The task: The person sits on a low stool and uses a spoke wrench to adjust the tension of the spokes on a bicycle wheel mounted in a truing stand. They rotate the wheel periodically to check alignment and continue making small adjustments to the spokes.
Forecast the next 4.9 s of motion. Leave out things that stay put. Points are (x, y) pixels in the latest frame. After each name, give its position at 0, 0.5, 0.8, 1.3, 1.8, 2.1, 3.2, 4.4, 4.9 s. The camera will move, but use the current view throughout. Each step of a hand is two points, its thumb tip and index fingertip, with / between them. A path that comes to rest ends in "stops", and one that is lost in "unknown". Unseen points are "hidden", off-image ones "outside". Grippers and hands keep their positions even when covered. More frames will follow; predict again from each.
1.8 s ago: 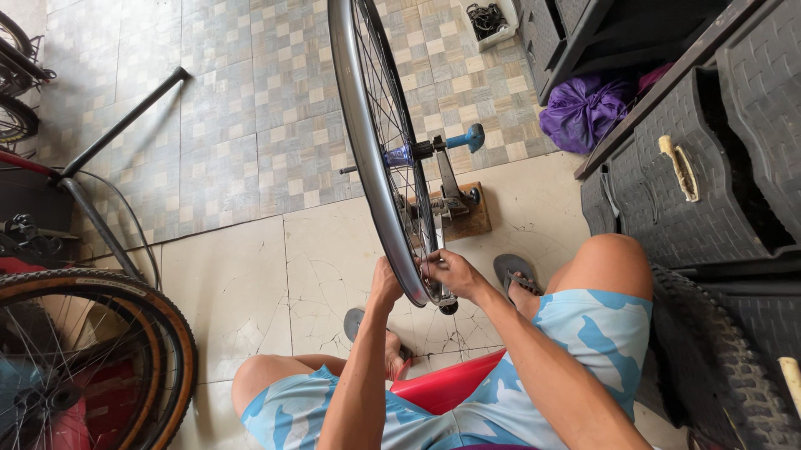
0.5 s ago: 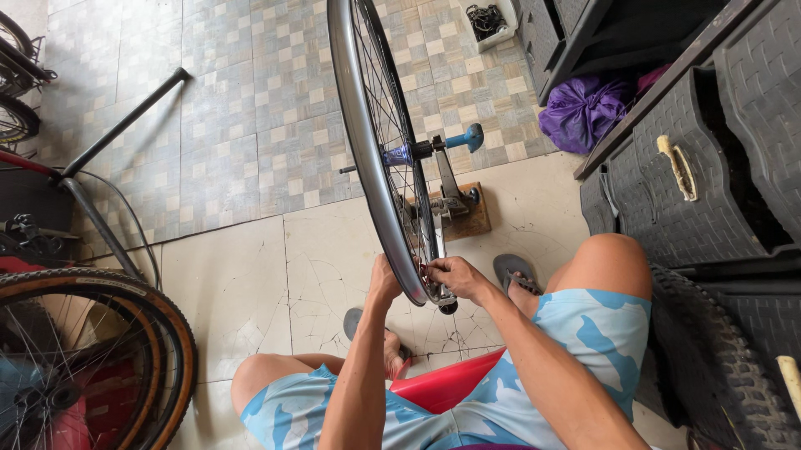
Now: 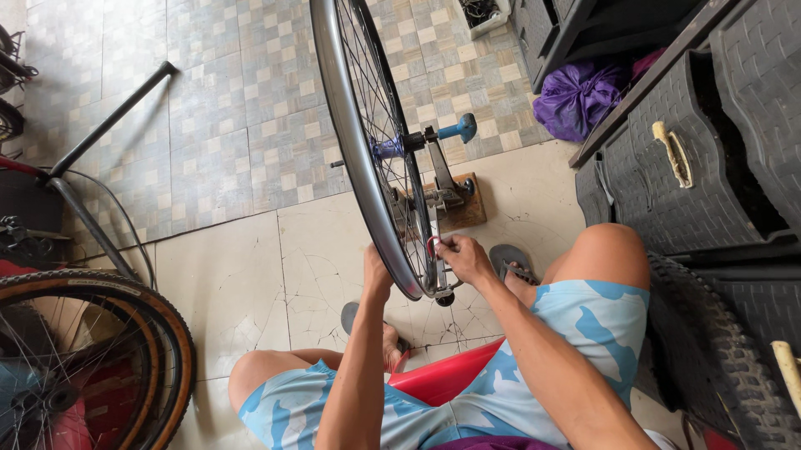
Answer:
small red spoke wrench: (433, 246) (420, 261) (424, 262) (425, 260) (425, 260) (425, 261) (421, 263) (425, 263) (431, 260)
left hand: (399, 248)/(400, 254) (415, 252)/(414, 259) (413, 252)/(412, 258) (424, 257)/(412, 261) (421, 260)/(407, 261) (423, 258)/(410, 264) (413, 250)/(409, 257) (411, 253)/(412, 262) (413, 261)/(414, 263)
right hand: (437, 246)/(437, 248) (419, 266)/(421, 265) (420, 272)/(423, 260) (418, 281)/(424, 247) (418, 276)/(427, 243) (421, 276)/(427, 240) (426, 266)/(427, 267) (421, 273)/(424, 257) (427, 268)/(428, 254)

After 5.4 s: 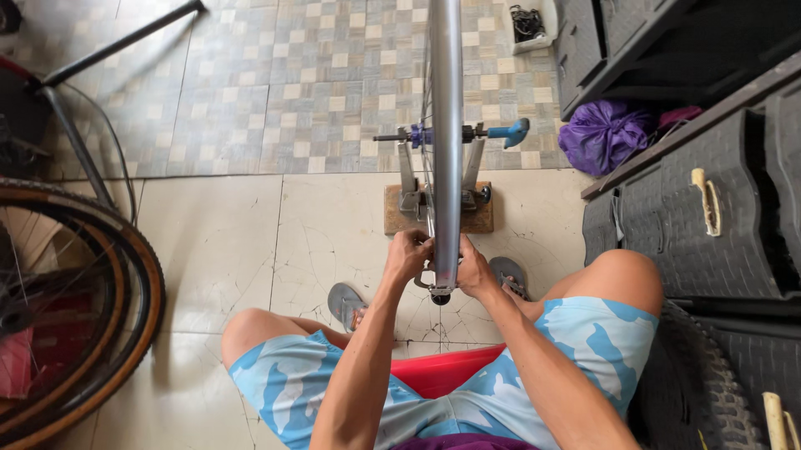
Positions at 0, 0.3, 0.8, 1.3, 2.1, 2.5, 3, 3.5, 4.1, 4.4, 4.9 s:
bicycle wheel with grey rim and blue hub: (438, 135) (446, 131) (446, 132) (414, 136) (413, 134) (416, 134) stops
left hand: (433, 238)/(432, 243) (436, 245)/(432, 256) (444, 238)/(433, 257) (421, 240)/(422, 240) (427, 239)/(427, 233) (431, 236)/(429, 241) (432, 239)/(428, 246) (435, 244)/(421, 250) (438, 253)/(427, 252) (435, 253)/(420, 253) (433, 251)/(417, 257)
right hand: (433, 269)/(443, 241) (443, 264)/(443, 236) (441, 268)/(441, 240) (429, 261)/(425, 262) (438, 258)/(440, 259) (431, 259)/(441, 251) (435, 250)/(440, 246) (438, 262)/(440, 243) (439, 262)/(440, 235) (434, 255)/(445, 236) (428, 262)/(446, 236)

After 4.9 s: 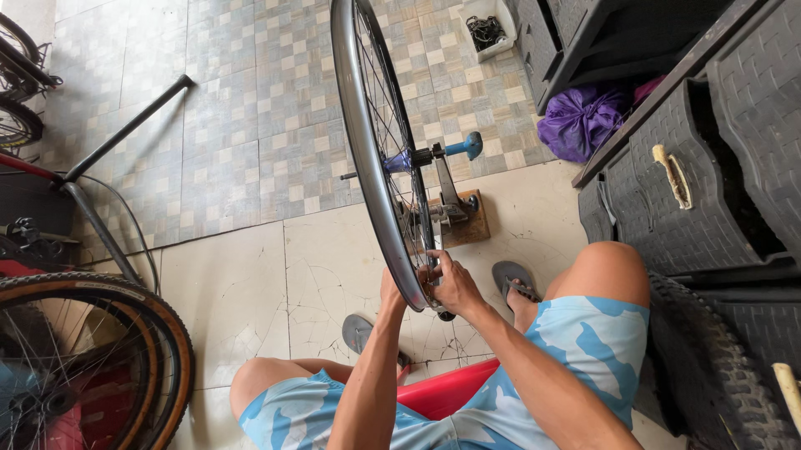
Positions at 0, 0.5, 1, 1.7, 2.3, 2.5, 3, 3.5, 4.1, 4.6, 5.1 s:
left hand: (425, 268)/(412, 277) (410, 258)/(413, 248) (415, 256)/(412, 261) (417, 265)/(416, 267) (417, 259)/(418, 263) (417, 260)/(416, 264) (418, 263)/(417, 268) (412, 262)/(408, 268) (424, 267)/(414, 262) (426, 273)/(420, 272) (421, 271)/(420, 266)
right hand: (419, 281)/(433, 252) (427, 271)/(431, 272) (429, 276)/(430, 276) (430, 270)/(427, 265) (429, 273)/(428, 269) (426, 279)/(424, 271) (430, 274)/(428, 267) (426, 285)/(425, 262) (418, 280)/(428, 250) (425, 287)/(427, 260) (422, 286)/(424, 256)

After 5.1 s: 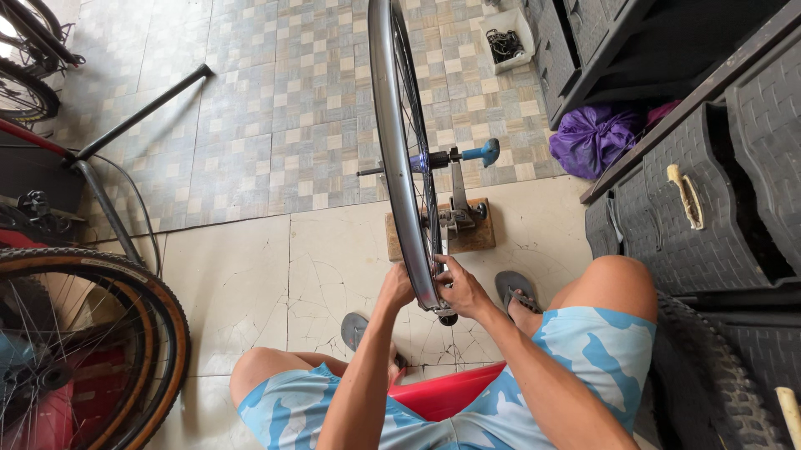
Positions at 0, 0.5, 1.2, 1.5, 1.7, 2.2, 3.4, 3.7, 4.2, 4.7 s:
small red spoke wrench: (439, 276) (439, 258) (436, 277) (434, 277) (433, 275) (440, 272) (431, 276) (431, 277) (449, 255) (434, 274)
left hand: (430, 271)/(429, 266) (418, 254)/(421, 256) (430, 263)/(429, 268) (429, 266)/(427, 270) (427, 267)/(418, 277) (427, 270)/(419, 284) (428, 270)/(412, 275) (420, 252)/(416, 267) (422, 259)/(424, 257) (426, 261)/(426, 268)
right hand: (431, 285)/(434, 256) (439, 265)/(438, 265) (439, 282)/(431, 269) (438, 274)/(427, 270) (440, 276)/(430, 269) (436, 282)/(435, 265) (433, 285)/(435, 254) (428, 281)/(433, 253) (450, 259)/(451, 260) (435, 276)/(435, 275)

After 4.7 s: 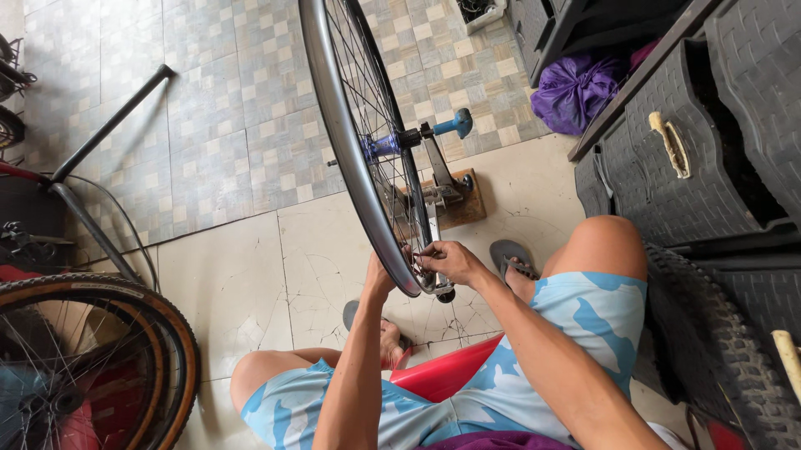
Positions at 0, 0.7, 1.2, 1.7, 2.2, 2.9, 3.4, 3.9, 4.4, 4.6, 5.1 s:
bicycle wheel with grey rim and blue hub: (376, 149) (384, 147) (382, 150) (384, 150) (382, 150) (404, 141) (403, 135) (394, 145) (400, 147) stops
small red spoke wrench: (419, 259) (426, 256) (425, 261) (425, 261) (422, 257) (455, 227) (467, 238) (447, 221) (470, 243) (468, 245) (467, 249)
left hand: (410, 246)/(411, 254) (411, 253)/(409, 250) (412, 256)/(414, 261) (410, 253)/(408, 260) (417, 254)/(408, 257) (410, 236)/(420, 239) (404, 234)/(414, 244) (331, 193)/(351, 187) (383, 266)/(391, 272) (396, 272)/(397, 273) (394, 280)/(395, 274)
right hand: (420, 260)/(420, 260) (419, 270)/(423, 255) (423, 265)/(433, 253) (418, 277)/(421, 247) (416, 275)/(418, 244) (451, 233)/(454, 232) (463, 243)/(471, 247) (446, 225)/(447, 226) (468, 247)/(473, 250) (465, 249)/(471, 250) (465, 255)/(472, 252)

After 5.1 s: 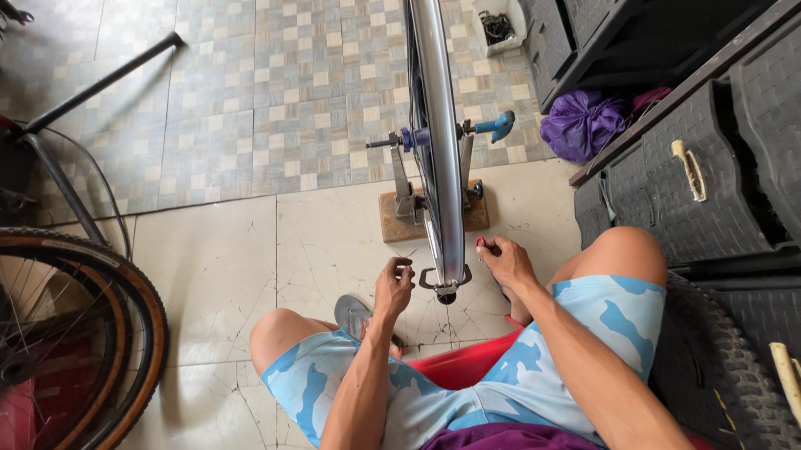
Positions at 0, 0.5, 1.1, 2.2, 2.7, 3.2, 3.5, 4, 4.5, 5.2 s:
bicycle wheel with grey rim and blue hub: (432, 135) (432, 135) (432, 135) (432, 135) (384, 185) (377, 211) stops
small red spoke wrench: (481, 244) (490, 241) (457, 235) hidden hidden hidden hidden (441, 274) (441, 273) hidden
left hand: (408, 266)/(408, 261) (409, 264)/(410, 260) (405, 259)/(407, 257) (406, 222)/(412, 215) (403, 214)/(408, 209) (398, 200)/(410, 203) (393, 199)/(410, 205) (380, 197)/(406, 202) (368, 193)/(398, 201) (370, 186)/(394, 197)
right hand: (479, 249)/(485, 248) (489, 242)/(484, 239) (458, 226)/(454, 237) (444, 241)/(438, 248) (439, 249)/(433, 251) (440, 254)/(440, 262) (437, 264)/(436, 268) stops

